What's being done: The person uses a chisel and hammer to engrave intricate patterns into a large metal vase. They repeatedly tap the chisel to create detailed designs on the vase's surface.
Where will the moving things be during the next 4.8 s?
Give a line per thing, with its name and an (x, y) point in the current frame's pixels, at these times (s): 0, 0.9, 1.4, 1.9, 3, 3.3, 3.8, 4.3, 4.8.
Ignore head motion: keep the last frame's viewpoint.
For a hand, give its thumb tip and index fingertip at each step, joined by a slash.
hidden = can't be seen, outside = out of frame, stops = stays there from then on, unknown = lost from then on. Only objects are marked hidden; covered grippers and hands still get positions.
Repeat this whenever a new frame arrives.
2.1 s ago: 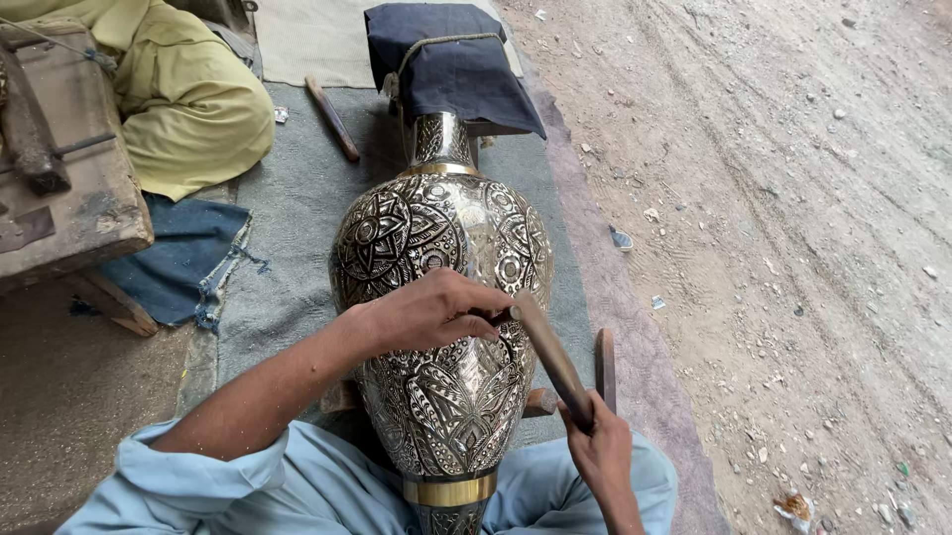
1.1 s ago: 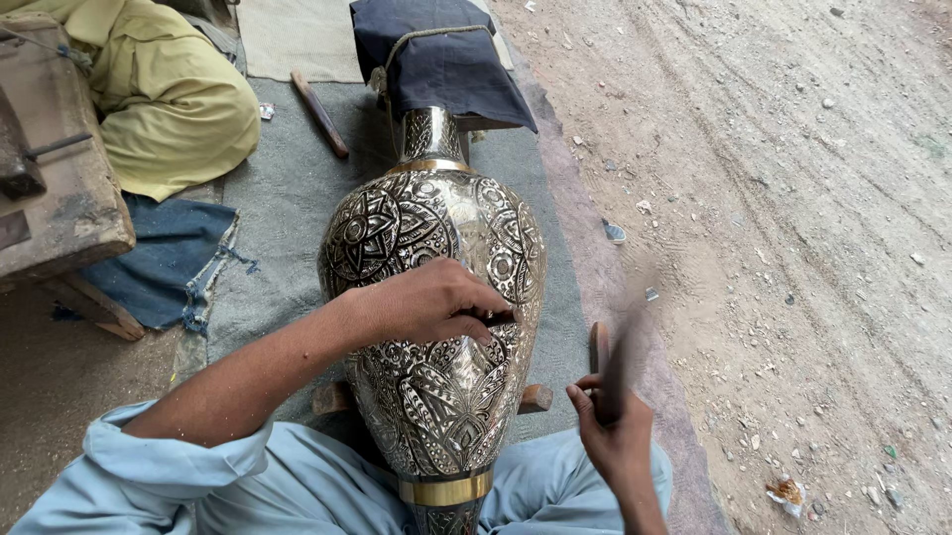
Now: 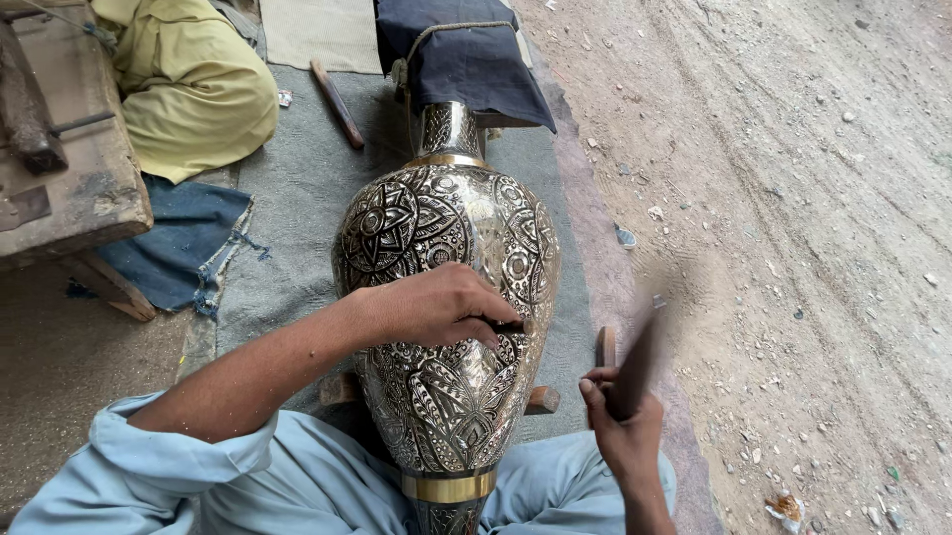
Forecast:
small metal chisel: (510, 325) (498, 325) (483, 327) (461, 295) (468, 317) (469, 317) (458, 325) (463, 319) (455, 317)
flat wooden mallet stick: (641, 352) (596, 337) (542, 329) (720, 317) (562, 319) (637, 288) (526, 313) (608, 277) (613, 256)
left hand: (493, 349)/(518, 328) (487, 349)/(507, 327) (482, 348)/(499, 323) (465, 326)/(468, 315) (470, 344)/(478, 322) (469, 341)/(476, 317) (468, 343)/(471, 318) (465, 341)/(469, 320) (460, 343)/(461, 323)
right hand: (587, 387)/(593, 378) (594, 381)/(598, 376) (600, 374)/(605, 352) (624, 354)/(625, 356) (603, 367)/(597, 341) (596, 352)/(595, 339) (599, 354)/(595, 337) (638, 343)/(620, 325) (619, 336)/(615, 319)

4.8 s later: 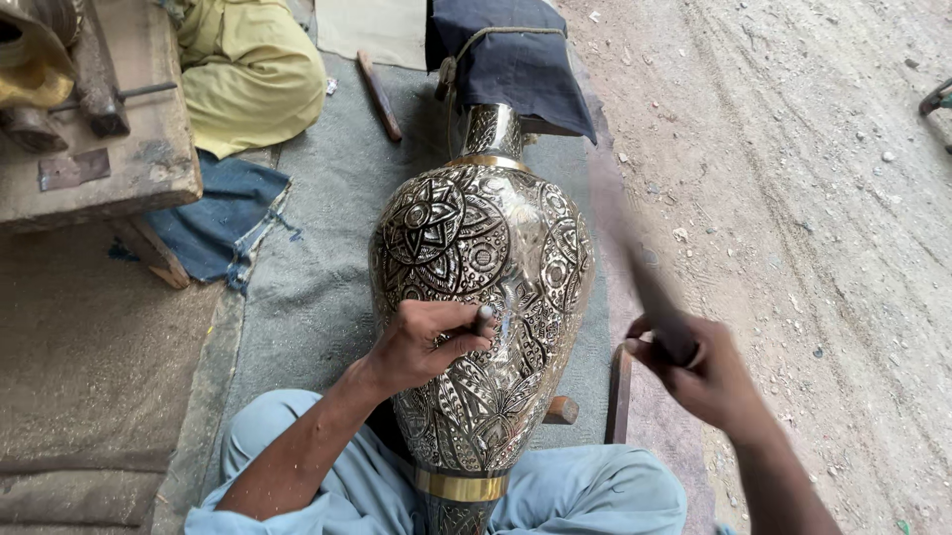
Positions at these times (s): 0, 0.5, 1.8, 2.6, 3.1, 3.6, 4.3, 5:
small metal chisel: (485, 318) (482, 326) (564, 321) (562, 316) (559, 315) (555, 311) (546, 306) (536, 305)
flat wooden mallet stick: (644, 275) (584, 327) (685, 350) (686, 355) (643, 319) (648, 340) (632, 293) (674, 291)
left hand: (488, 343)/(491, 324) (486, 336)/(487, 323) (546, 341)/(573, 326) (546, 338)/(565, 322) (547, 335)/(566, 317) (542, 333)/(560, 315) (542, 332)/(550, 314) (534, 328)/(544, 306)
right hand: (643, 355)/(640, 337) (671, 389)/(671, 368) (598, 399)/(605, 397) (603, 406)/(609, 402) (612, 381)/(620, 378) (625, 398)/(631, 387) (625, 367)/(629, 361) (636, 370)/(637, 363)

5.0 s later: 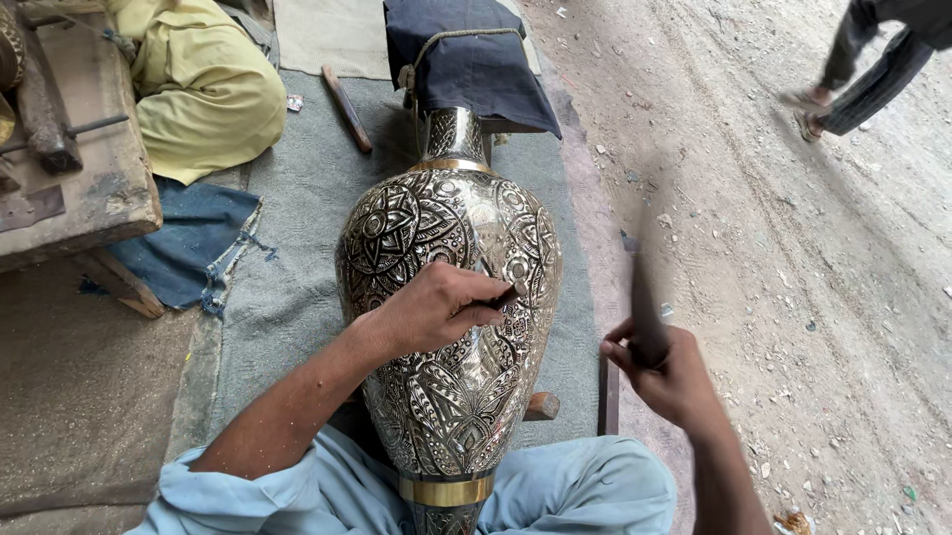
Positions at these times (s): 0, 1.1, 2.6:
small metal chisel: (503, 297) (453, 276) (478, 306)
flat wooden mallet stick: (647, 270) (565, 301) (611, 246)
left hand: (503, 321)/(512, 298) (472, 294)/(466, 287) (495, 320)/(486, 308)
right hand: (615, 354)/(616, 346) (612, 350)/(625, 346) (644, 337)/(620, 318)

